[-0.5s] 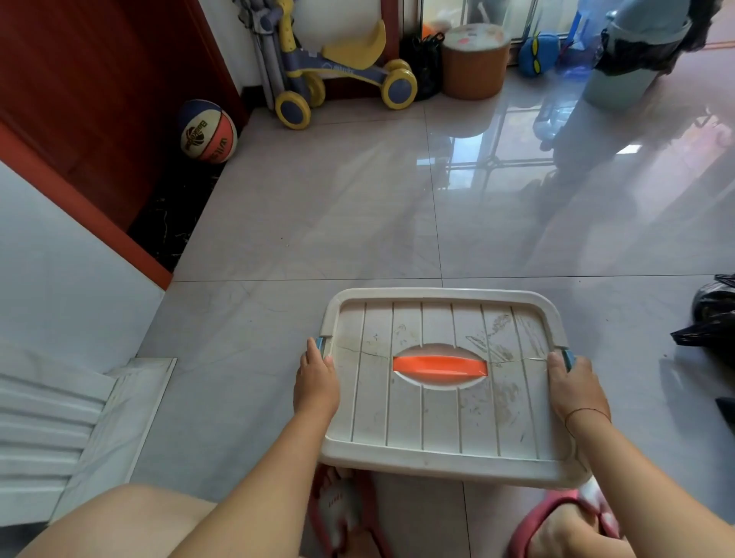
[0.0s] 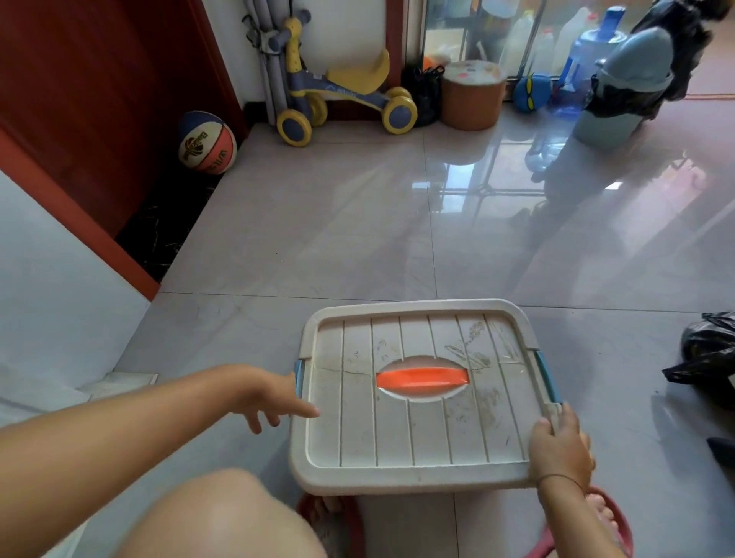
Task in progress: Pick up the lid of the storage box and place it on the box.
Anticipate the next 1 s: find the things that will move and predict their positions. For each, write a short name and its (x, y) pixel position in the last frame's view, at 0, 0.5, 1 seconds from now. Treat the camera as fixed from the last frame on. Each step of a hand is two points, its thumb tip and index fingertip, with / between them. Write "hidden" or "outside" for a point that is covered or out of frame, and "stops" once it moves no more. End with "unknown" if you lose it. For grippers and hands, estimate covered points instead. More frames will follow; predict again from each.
white lidded storage box with orange handle: (423, 394) (303, 342) (157, 395)
left hand: (322, 414)/(298, 376) (204, 411)/(185, 417) (207, 434)/(156, 418)
right hand: (545, 418)/(563, 406) (399, 318)/(411, 296) (234, 382)/(265, 339)

